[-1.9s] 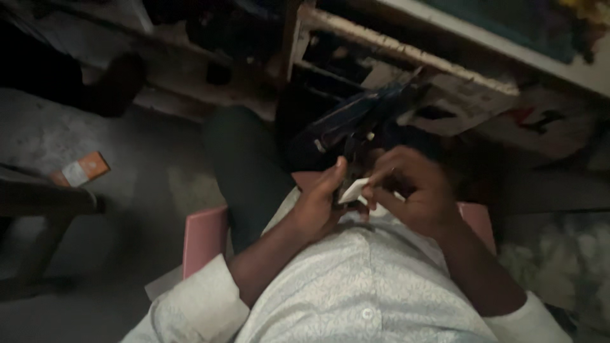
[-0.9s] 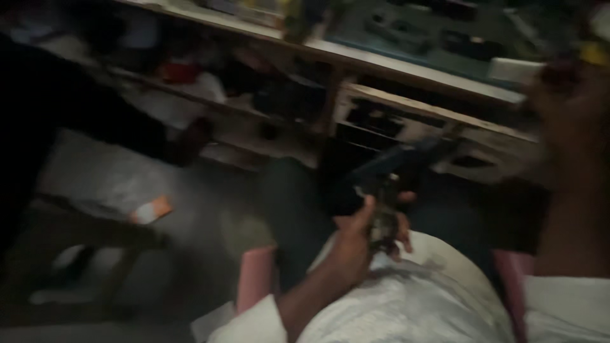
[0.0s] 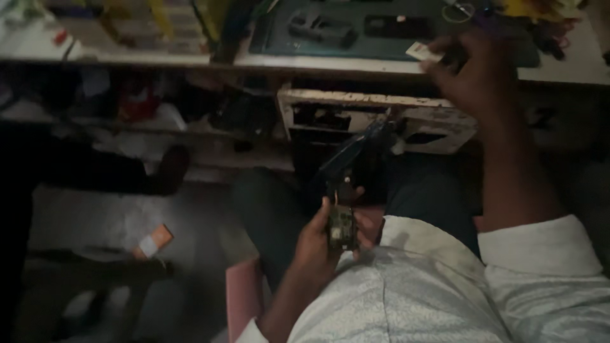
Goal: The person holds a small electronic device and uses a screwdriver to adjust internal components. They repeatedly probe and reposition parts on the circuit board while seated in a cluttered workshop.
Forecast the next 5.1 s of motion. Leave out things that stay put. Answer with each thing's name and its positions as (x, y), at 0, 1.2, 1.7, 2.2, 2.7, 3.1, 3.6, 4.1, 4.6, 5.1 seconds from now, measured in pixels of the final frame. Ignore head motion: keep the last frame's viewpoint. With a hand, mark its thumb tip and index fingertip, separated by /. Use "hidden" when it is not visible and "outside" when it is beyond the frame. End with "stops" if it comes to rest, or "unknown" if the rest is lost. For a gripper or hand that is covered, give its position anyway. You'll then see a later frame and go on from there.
opened mobile phone with exposed circuit board: (342, 215) (326, 202) (332, 202) (335, 201) (336, 204) (339, 205) (338, 206) (340, 205) (348, 219) (349, 214)
thin metal screwdriver tool: hidden (374, 194) (410, 187) (412, 191) (408, 188) (406, 179) (403, 180) (401, 176) (387, 204) (399, 211)
left hand: (322, 198)/(360, 196) (292, 185)/(334, 187) (333, 209)/(338, 182) (336, 207)/(340, 182) (337, 207)/(344, 182) (341, 211)/(347, 185) (335, 203)/(349, 186) (334, 198)/(347, 184) (346, 204)/(362, 199) (342, 201)/(359, 194)
right hand: (427, 67)/(440, 50) (362, 196)/(359, 185) (367, 192)/(367, 187) (363, 195)/(362, 192) (363, 196)/(362, 191) (370, 190)/(367, 185) (371, 188)/(368, 184) (381, 180)/(373, 174) (363, 210)/(359, 196) (374, 213)/(378, 204)

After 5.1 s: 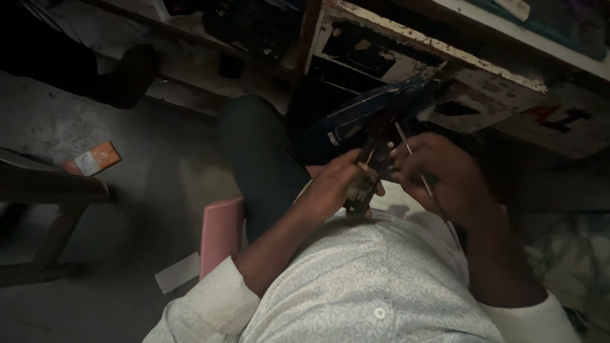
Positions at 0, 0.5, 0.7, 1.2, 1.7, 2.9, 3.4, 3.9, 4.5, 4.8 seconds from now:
thin metal screwdriver tool: (426, 183) (432, 195) (435, 188) (439, 182) (434, 175) (426, 176) (426, 177) (422, 179) (424, 185) (419, 177)
left hand: (364, 162)/(378, 159) (352, 152)/(375, 143) (351, 153)/(376, 143) (353, 154)/(378, 149) (361, 158)/(378, 155) (376, 183)/(376, 162) (375, 178)/(380, 160) (366, 173)/(372, 158) (369, 178)/(374, 160) (370, 176)/(373, 168)
right hand: (395, 181)/(405, 172) (396, 185)/(412, 185) (397, 182)/(415, 184) (397, 172)/(414, 172) (396, 164)/(408, 159) (390, 162)/(399, 157) (391, 161)/(398, 157) (385, 163)/(393, 156) (387, 180)/(395, 166) (391, 182)/(395, 169)

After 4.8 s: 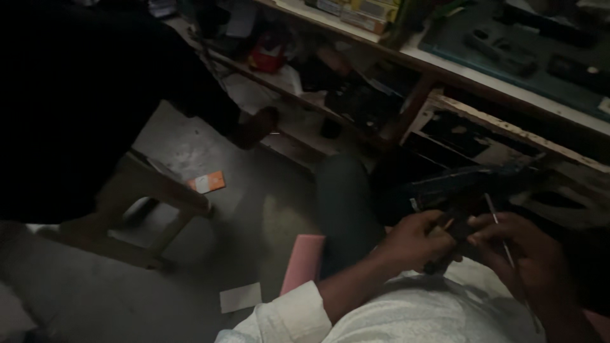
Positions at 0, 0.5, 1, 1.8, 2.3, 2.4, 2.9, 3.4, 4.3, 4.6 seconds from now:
opened mobile phone with exposed circuit board: (451, 233) (449, 236) (446, 236) (439, 230) (438, 234) (439, 234) (441, 233) (426, 214) (412, 196) (422, 205)
thin metal screwdriver tool: (506, 248) (501, 246) (495, 230) (506, 233) (504, 227) (505, 228) (501, 224) (524, 197) (508, 233) (499, 234)
left hand: (454, 235)/(456, 229) (457, 235)/(458, 227) (452, 230)/(452, 221) (430, 200)/(456, 218) (432, 203)/(456, 224) (434, 205)/(458, 225) (435, 205)/(455, 222) (411, 190)/(427, 197) (387, 178)/(419, 188) (396, 180)/(429, 193)
right hand: (474, 247)/(480, 235) (471, 246)/(476, 233) (465, 240)/(470, 229) (467, 236)/(484, 229) (468, 238)/(483, 230) (469, 238)/(482, 229) (470, 226)/(474, 219) (515, 198)/(498, 189) (468, 219)/(463, 211) (461, 222)/(456, 214)

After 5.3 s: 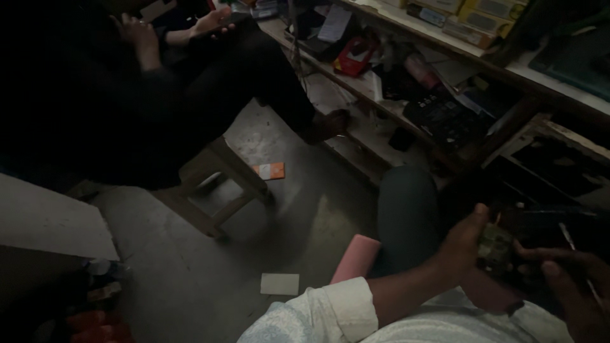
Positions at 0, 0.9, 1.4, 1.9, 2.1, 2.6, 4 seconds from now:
opened mobile phone with exposed circuit board: (498, 242) (494, 240) (500, 254) (497, 259) stops
thin metal screwdriver tool: (583, 267) hidden hidden hidden hidden (560, 238) (565, 255)
left hand: (478, 203)/(509, 223) (454, 199)/(511, 221) (467, 206)/(522, 235) (476, 211)/(519, 245) (475, 211)/(516, 245) (486, 217)/(512, 247) (496, 223)/(514, 246)
right hand: (545, 256)/(536, 252) outside outside outside/(606, 250) outside/(599, 248) outside/(586, 244) outside/(570, 248)

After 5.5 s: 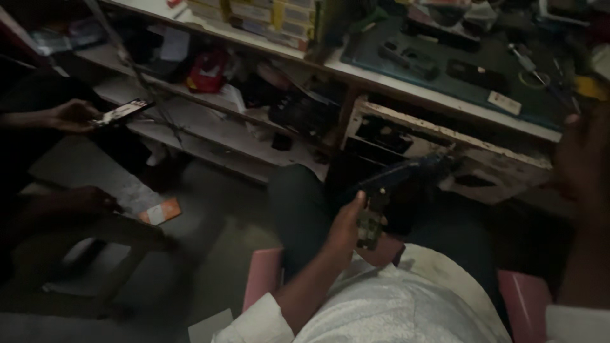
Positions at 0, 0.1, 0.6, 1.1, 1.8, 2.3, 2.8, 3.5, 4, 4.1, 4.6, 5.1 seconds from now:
thin metal screwdriver tool: (570, 93) (554, 93) hidden hidden (546, 99) stops
left hand: (360, 192)/(380, 206) (359, 193)/(379, 204) (370, 190)/(391, 202) (361, 187)/(384, 201) (345, 187)/(370, 199) (347, 188)/(369, 201) (351, 186)/(377, 199) stops
right hand: (572, 118)/(585, 110) (559, 116)/(569, 109) (418, 144)/(418, 135) (370, 173)/(360, 156) (479, 252)/(399, 208) (510, 205)/(498, 180) (410, 226)/(404, 212) (390, 246)/(385, 236) stops

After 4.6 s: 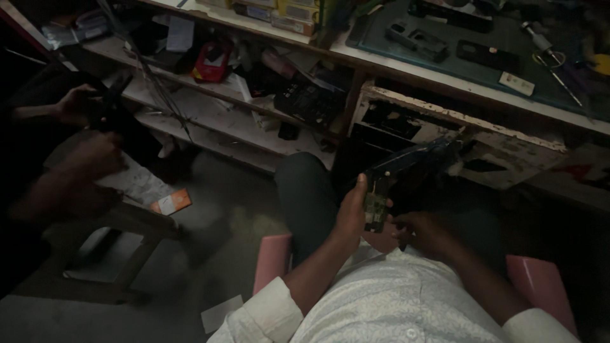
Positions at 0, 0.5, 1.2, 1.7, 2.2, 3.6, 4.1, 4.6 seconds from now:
opened mobile phone with exposed circuit board: (377, 203) (378, 203) (380, 203) (382, 206) (354, 186) (252, 143) (253, 144) (258, 140)
left hand: (360, 174)/(387, 186) (360, 174)/(385, 188) (362, 174)/(387, 187) (363, 176)/(388, 189) (325, 162)/(356, 164) (235, 136)/(255, 133) (229, 136)/(249, 132) (236, 132)/(258, 126)
right hand: (395, 237)/(393, 222) (398, 237)/(395, 225) (394, 236)/(395, 226) (397, 236)/(396, 228) (394, 236)/(398, 225) (398, 234)/(402, 226) (395, 235)/(399, 226) outside/(326, 329)

